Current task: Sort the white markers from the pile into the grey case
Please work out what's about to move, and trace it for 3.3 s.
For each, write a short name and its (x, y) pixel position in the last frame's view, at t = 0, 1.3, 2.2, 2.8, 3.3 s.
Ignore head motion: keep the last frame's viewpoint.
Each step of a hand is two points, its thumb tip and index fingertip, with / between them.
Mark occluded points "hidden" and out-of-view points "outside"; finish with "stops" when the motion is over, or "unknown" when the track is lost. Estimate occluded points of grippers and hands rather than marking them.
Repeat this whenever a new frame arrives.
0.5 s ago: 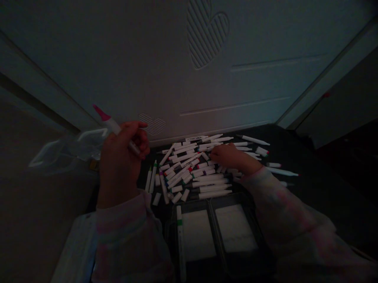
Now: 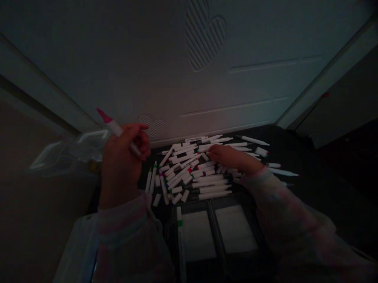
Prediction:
white marker with pink tip: (121, 134) (191, 146) (177, 149) (171, 144) (164, 140)
left hand: (141, 126)/(146, 129) (211, 137)/(211, 160) (197, 144)/(194, 157) unknown
right hand: (209, 154)/(209, 158) (216, 148)/(219, 137) (225, 136)/(226, 139) (226, 151)/(226, 153) (222, 148)/(218, 146)

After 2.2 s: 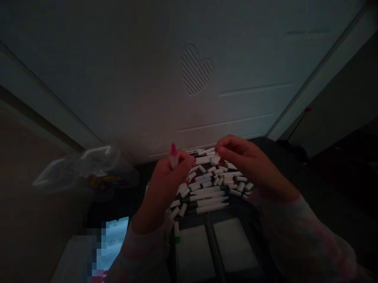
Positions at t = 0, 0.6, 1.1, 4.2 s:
white marker with pink tip: (175, 164) (169, 160) (164, 156) hidden
right hand: (217, 151)/(218, 154) (221, 164)/(221, 165) (217, 160)/(213, 158) (214, 182)/(208, 183)

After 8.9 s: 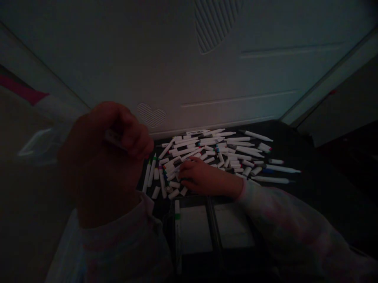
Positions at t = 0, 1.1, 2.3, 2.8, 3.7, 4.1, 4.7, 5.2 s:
white marker with pink tip: (65, 112) (75, 114) (60, 112) (34, 122) (3, 129) outside (1, 129) outside
left hand: (119, 109)/(129, 127) (122, 105)/(130, 125) (113, 105)/(118, 124) (83, 98)/(90, 124) (44, 100)/(56, 131) (41, 100)/(54, 129) (46, 100)/(55, 128) (45, 104)/(54, 130)
right hand: (183, 184)/(180, 184) (181, 188)/(184, 187) (226, 138)/(184, 148) (185, 177)/(178, 175) (180, 179)/(182, 180) (199, 148)/(166, 167) (207, 157)/(160, 180) (179, 181)/(179, 180)

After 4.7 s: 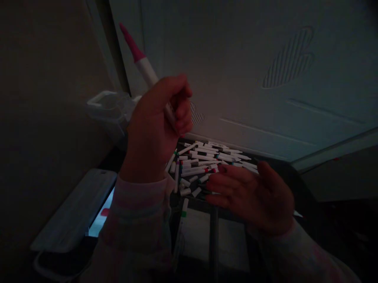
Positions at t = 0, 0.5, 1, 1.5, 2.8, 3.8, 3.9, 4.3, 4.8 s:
white marker with pink tip: (154, 82) (150, 81) (149, 81) (163, 84) (254, 180) (287, 174) (286, 174) (288, 174) (293, 177)
left hand: (184, 75)/(189, 96) (183, 78)/(187, 98) (183, 74)/(185, 96) (195, 79)/(196, 100) (266, 182)/(260, 168) (233, 178)/(228, 181) (233, 178)/(228, 181) (232, 179)/(228, 179) (241, 171)/(236, 168)
right hand: (248, 166)/(202, 169) (195, 181)/(192, 180) (191, 178)/(191, 177) (227, 194)/(227, 191) (257, 188)/(252, 186) (283, 175)/(284, 176) (283, 176)/(283, 175) (289, 179)/(278, 172) (298, 184)/(281, 175)

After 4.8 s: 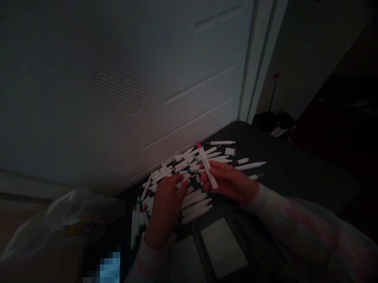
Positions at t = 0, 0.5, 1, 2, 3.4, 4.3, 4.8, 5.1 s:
white marker with pink tip: (207, 165) (207, 174) (202, 184) (211, 165) (256, 132) (245, 137) (240, 138) (239, 138)
white cap with green end: (180, 186) (180, 219) (166, 219) (178, 260) hidden hidden hidden hidden
left hand: (185, 182)/(184, 179) (180, 223)/(178, 218) (166, 225)/(165, 216) (176, 265)/(174, 264) (165, 211)/(165, 207) (190, 191)/(190, 189) (199, 180)/(197, 178) (197, 178)/(196, 175)
right hand: (210, 171)/(202, 168) (210, 179)/(202, 177) (206, 188)/(199, 189) (214, 166)/(210, 171) (254, 133)/(253, 137) (234, 140)/(240, 144) (228, 144)/(236, 150) (228, 144)/(236, 150)

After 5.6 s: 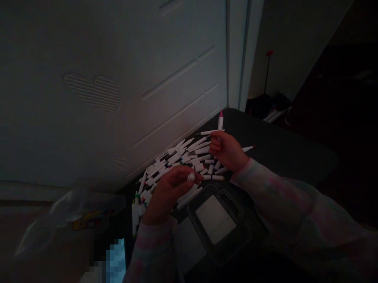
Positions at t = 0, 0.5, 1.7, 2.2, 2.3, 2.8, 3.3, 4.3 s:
white marker with pink tip: (220, 127) (219, 128) (216, 130) (211, 134) (206, 139) (189, 168) (186, 170) (186, 178)
white marker cap: hidden hidden (161, 168) (156, 173) (161, 171) (149, 177) (137, 177) (161, 177)
left hand: (193, 181)/(193, 174) (177, 176)/(183, 172) (168, 168)/(170, 169) (158, 173)/(162, 169) (164, 173)/(166, 169) (142, 172)/(152, 173) (142, 168)/(148, 174) (156, 168)/(162, 175)
right hand: (210, 134)/(219, 139) (209, 135)/(217, 139) (208, 137)/(214, 141) (203, 141)/(209, 144) (199, 145)/(201, 149) (189, 171)/(184, 172) (190, 175)/(183, 172) (190, 182)/(183, 181)

